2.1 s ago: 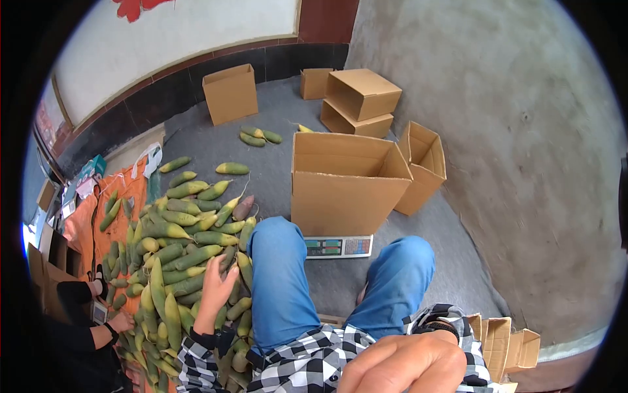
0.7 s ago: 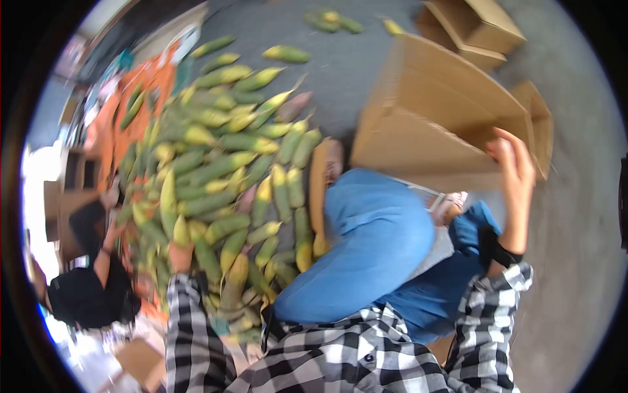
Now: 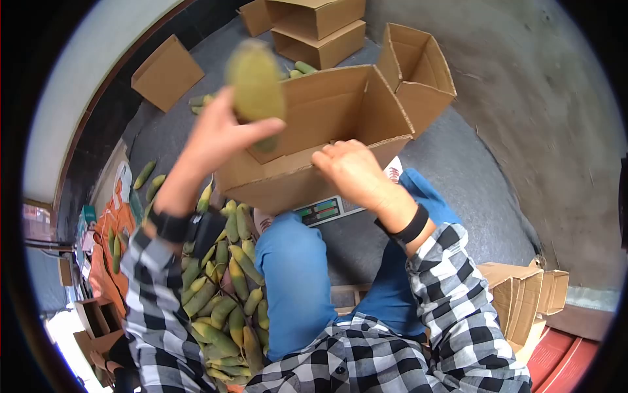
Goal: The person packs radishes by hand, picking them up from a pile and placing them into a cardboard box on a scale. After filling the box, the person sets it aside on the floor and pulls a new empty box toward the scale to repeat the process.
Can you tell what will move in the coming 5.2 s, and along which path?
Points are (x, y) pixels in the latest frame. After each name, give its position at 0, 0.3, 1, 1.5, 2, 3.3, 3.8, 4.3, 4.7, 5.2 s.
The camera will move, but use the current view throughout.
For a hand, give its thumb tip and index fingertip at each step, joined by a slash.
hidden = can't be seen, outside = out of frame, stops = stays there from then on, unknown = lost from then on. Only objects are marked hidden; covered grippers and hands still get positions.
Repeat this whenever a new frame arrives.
open cardboard box: (314, 138) (307, 136) (308, 133) (299, 141) (310, 140) (310, 140) (319, 135) (310, 135) (306, 136) (297, 150)
green radish: (256, 93) (310, 145) hidden hidden hidden hidden hidden hidden hidden hidden
green radish with long root: hidden hidden hidden (209, 331) (208, 328) (177, 289) (254, 90) (316, 154) (296, 165) hidden
left hand: (274, 126)/(265, 100) (304, 166)/(298, 146) (218, 310)/(211, 305) (225, 339)/(213, 343) (223, 330)/(213, 337) (195, 301)/(177, 292) (261, 147)/(251, 95) (300, 150)/(305, 132) (188, 258)/(163, 235) (250, 344)/(241, 339)

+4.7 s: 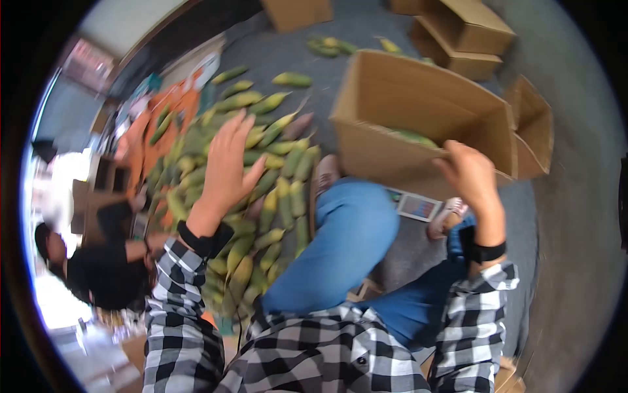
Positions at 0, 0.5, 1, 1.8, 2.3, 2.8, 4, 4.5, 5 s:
open cardboard box: (422, 123) (408, 129) (410, 130) (417, 123) (427, 127) (415, 120) (416, 122) (426, 129) (423, 132)
green radish with pale yellow tip: (237, 231) (237, 231) (238, 231) (266, 202) (291, 70) hidden (279, 162) stops
long green radish: hidden hidden hidden hidden hidden hidden (263, 242) (198, 109) (415, 143)
left hand: (260, 156)/(251, 118) (244, 276)/(237, 267) (236, 233)/(235, 229) (276, 223)/(270, 203) (263, 92)/(202, 45) (259, 156)/(253, 148) (265, 250)/(261, 231) (231, 109)/(216, 70) (430, 114)/(428, 84)
right hand: (438, 163)/(452, 158) (430, 157)/(449, 155) (434, 158)/(451, 154) (430, 162)/(445, 153) (426, 164)/(446, 153) (425, 164)/(441, 152) (429, 163)/(444, 153) (429, 167)/(450, 159) (426, 170)/(445, 166)

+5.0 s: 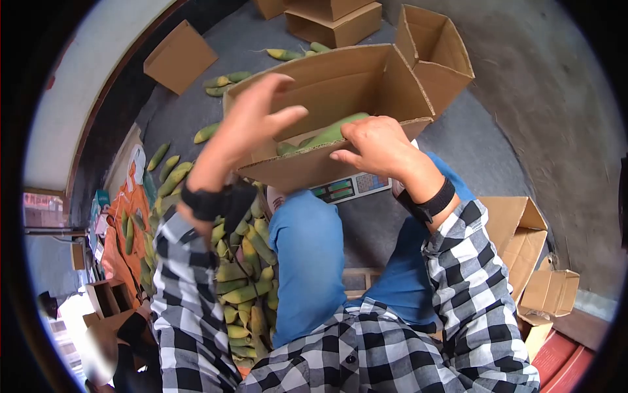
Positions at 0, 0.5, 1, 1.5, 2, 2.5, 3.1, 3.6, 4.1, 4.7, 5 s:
open cardboard box: (329, 118) (293, 124) (289, 127) (315, 115) (333, 110) (329, 112) (289, 126) (292, 125) (322, 112) (341, 107) (342, 104)
stubby green radish: (231, 271) (231, 271) (237, 270) (236, 272) (305, 95) (332, 112) stops
green radish with yellow tip: (201, 289) (201, 289) (201, 289) (201, 289) (201, 289) (201, 289) (201, 289) (206, 283) (223, 286) (265, 63) (339, 116)
left hand: (302, 110)/(289, 82) (221, 290)/(214, 292) (215, 273)/(211, 261) (236, 288)/(219, 280) (290, 124)/(268, 84) (251, 256)/(236, 239) (279, 290)/(268, 279) (234, 274)/(229, 268) (223, 300)/(215, 283) (239, 145)/(231, 89) (309, 121)/(307, 86)
right hand: (337, 158)/(355, 142) (329, 154)/(350, 138) (329, 146)/(353, 133) (335, 153)/(359, 135) (337, 156)/(360, 139) (336, 150)/(360, 136) (327, 142)/(355, 137) (332, 139)/(358, 135) (335, 144)/(366, 137) (333, 148)/(362, 139) (332, 149)/(357, 139)

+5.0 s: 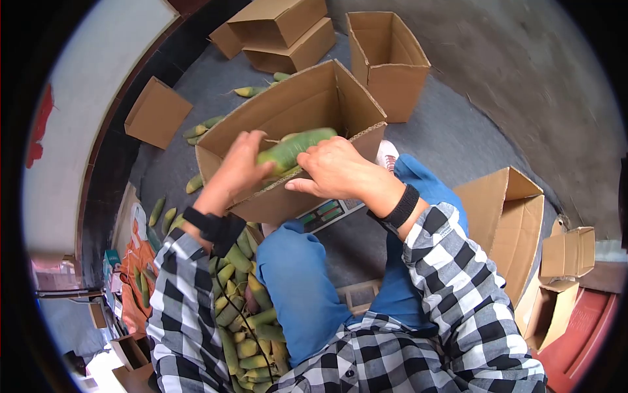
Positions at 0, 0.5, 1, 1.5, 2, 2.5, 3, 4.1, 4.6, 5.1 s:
open cardboard box: (291, 140) (272, 164) (255, 177) (267, 157) (288, 151) (283, 151) (254, 166) (271, 152) (275, 150) (251, 161)
long green radish: (271, 335) (271, 335) (279, 334) (259, 327) (205, 162) hidden hidden hidden hidden hidden
green radish: (263, 321) (263, 321) (263, 321) (263, 321) (263, 321) (263, 321) (263, 321) (164, 281) (272, 166) (272, 166)
left hand: (269, 163)/(260, 130) (208, 297)/(199, 286) (266, 335)/(252, 330) (254, 333)/(235, 328) (164, 194)/(156, 182) (187, 256)/(170, 241) (170, 289)/(145, 285) (155, 296)/(129, 270) (209, 182)/(197, 161) (236, 295)/(231, 293)
right hand: (291, 186)/(315, 168) (290, 185)/(312, 167) (286, 190)/(298, 167) (295, 187)/(309, 165) (297, 189)/(310, 167) (298, 193)/(311, 170) (292, 192)/(302, 168) (294, 190)/(311, 165) (293, 193)/(310, 168) (290, 191)/(301, 166)

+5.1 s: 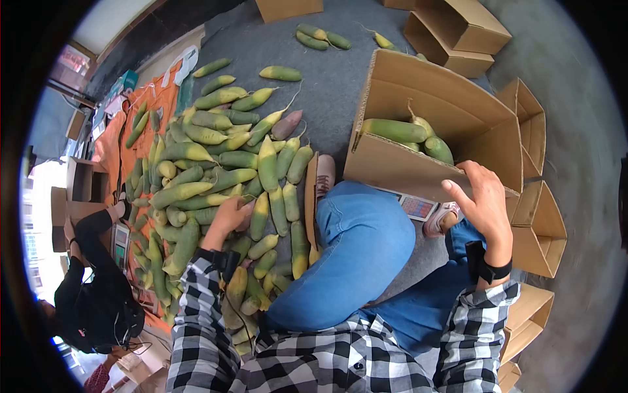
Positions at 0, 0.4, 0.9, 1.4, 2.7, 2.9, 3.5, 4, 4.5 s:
open cardboard box: (434, 126) (429, 122) (436, 129) (440, 140) (435, 139) (435, 139) (435, 139) (435, 139) (424, 132)
green radish with pale yellow tip: (268, 164) (267, 158) (277, 165) (464, 106) hidden hidden hidden (428, 147) (419, 150)
green radish with yellow tip: (438, 150) (438, 150) (438, 150) (438, 150) (438, 150) (438, 150) (438, 150) (438, 150) (449, 156)
green radish: (394, 131) (394, 131) (394, 131) (394, 131) (394, 131) (394, 131) (394, 131) (394, 131) (408, 130)
left hand: (249, 208)/(243, 202) (275, 175)/(257, 175) (272, 173)/(276, 173) (432, 136)/(444, 73) (371, 245)/(378, 205) (368, 243)/(373, 204) (364, 240)/(364, 206) (374, 102)/(342, 98) (350, 103)/(351, 104)
right hand: (446, 184)/(461, 171) (444, 182)/(459, 170) (447, 181)/(464, 172) (449, 185)/(467, 182) (500, 256)/(487, 247) (503, 252)/(488, 245) (495, 253)/(479, 247) (540, 186)/(537, 187) (504, 159)/(503, 161)

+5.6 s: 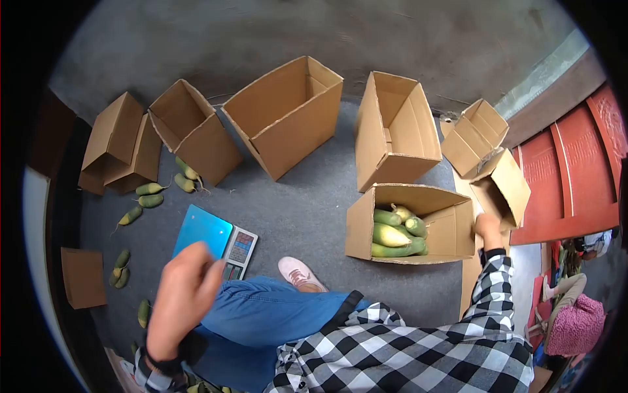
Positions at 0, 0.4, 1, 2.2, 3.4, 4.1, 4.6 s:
open cardboard box: (410, 224) (393, 225) stops
open cardboard box: (394, 130) (396, 128) (437, 86) (163, 236) (175, 226) (175, 226) (173, 238)
thick green radish: hidden hidden hidden hidden outside outside (140, 260)
left hand: (218, 266)/(206, 271) (164, 338)/(132, 301) (188, 344)/(176, 332) (189, 365)/(175, 362) outside outside (149, 260)/(135, 245)
right hand: (471, 223)/(479, 223) (372, 133)/(386, 137) (461, 118)/(464, 123) (167, 244)/(156, 240) (169, 336)/(160, 334) (149, 293)/(136, 274) (164, 272)/(162, 272)

